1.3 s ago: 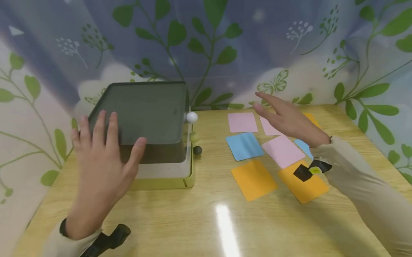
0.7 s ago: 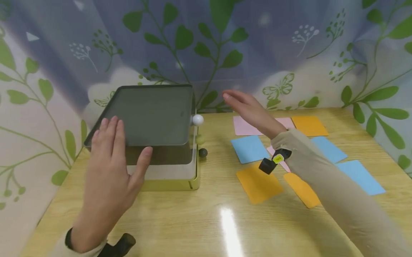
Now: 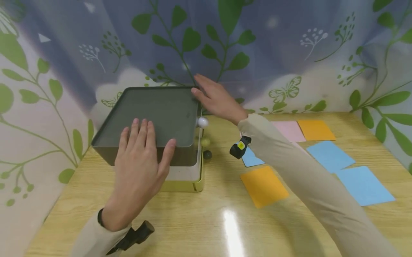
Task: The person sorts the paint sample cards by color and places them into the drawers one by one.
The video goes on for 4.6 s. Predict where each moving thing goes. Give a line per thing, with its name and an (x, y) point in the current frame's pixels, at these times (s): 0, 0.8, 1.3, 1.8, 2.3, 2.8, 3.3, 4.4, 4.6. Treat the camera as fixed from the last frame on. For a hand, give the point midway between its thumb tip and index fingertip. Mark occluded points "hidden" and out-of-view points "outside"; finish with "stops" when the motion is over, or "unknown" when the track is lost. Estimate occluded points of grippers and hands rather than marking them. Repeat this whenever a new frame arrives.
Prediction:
small three-drawer organizer: (156, 138) (157, 139) (166, 134) (174, 129) (187, 125) (188, 125) (189, 126) stops
dark green drawer with white knob: (180, 153) (180, 153) (191, 146) (196, 139) (195, 133) (188, 135) stops
left hand: (164, 131) (166, 130) (169, 124) (164, 114) (157, 101) (163, 94) (171, 92) (175, 102) (176, 103)
right hand: (194, 85) (192, 91) (202, 91) (210, 93) (218, 109) (216, 116) (215, 120) (219, 124) (220, 123)

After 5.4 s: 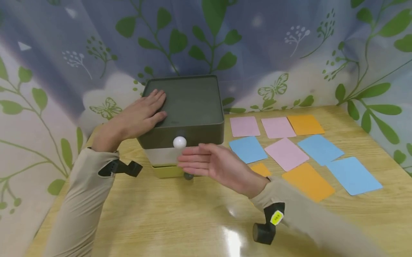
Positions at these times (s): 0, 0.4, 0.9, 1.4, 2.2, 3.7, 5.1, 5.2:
dark green drawer with white knob: (181, 136) (181, 136) (181, 135) (181, 136) (180, 141) (178, 152) stops
orange paint sample card: (260, 171) (260, 171) (260, 171) (260, 171) (260, 171) (260, 171) (260, 171) (255, 193)
right hand: (191, 146) (182, 143) (178, 141) (178, 140) (179, 149) (178, 171) (245, 179) (246, 181)

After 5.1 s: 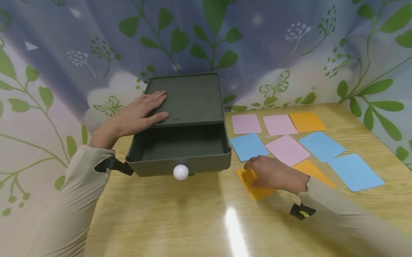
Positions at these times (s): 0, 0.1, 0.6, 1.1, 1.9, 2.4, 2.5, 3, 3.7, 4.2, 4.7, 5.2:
orange paint sample card: (254, 185) (254, 185) (251, 182) (257, 187) (266, 183) (260, 160) (249, 151) (204, 140) (176, 138) stops
right hand: (246, 175) (248, 178) (249, 177) (252, 181) (263, 164) (263, 139) (255, 136) (227, 133) (220, 178) (185, 186) (181, 193) (189, 205)

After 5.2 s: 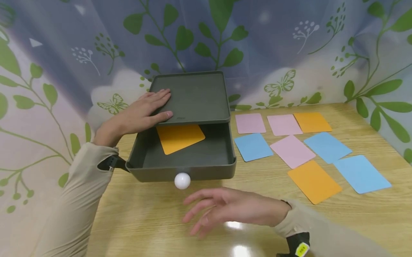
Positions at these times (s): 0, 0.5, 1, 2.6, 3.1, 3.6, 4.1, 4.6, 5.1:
orange paint sample card: (315, 181) (315, 181) (313, 182) (315, 180) (285, 175) (275, 168) (269, 154) (266, 142) (229, 140)
right hand: (194, 206) (256, 175) (306, 173) (314, 165) (292, 160) (283, 154) (283, 140) (282, 131) (254, 129)

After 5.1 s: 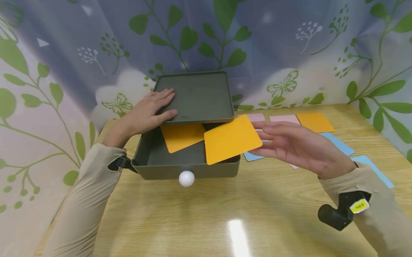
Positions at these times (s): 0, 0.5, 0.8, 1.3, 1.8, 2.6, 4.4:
orange paint sample card: (232, 139) (193, 148) stops
right hand: (257, 128) (248, 132) (262, 127) (286, 120) (300, 118) (309, 125) (321, 126)

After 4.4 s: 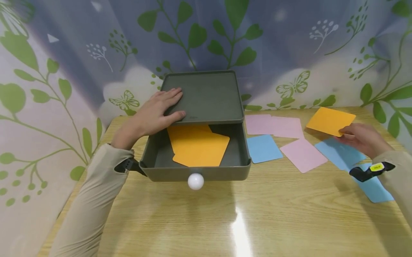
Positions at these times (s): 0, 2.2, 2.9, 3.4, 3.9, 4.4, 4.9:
orange paint sample card: (330, 121) hidden (292, 139) (282, 149) (255, 153) (236, 150) (210, 150)

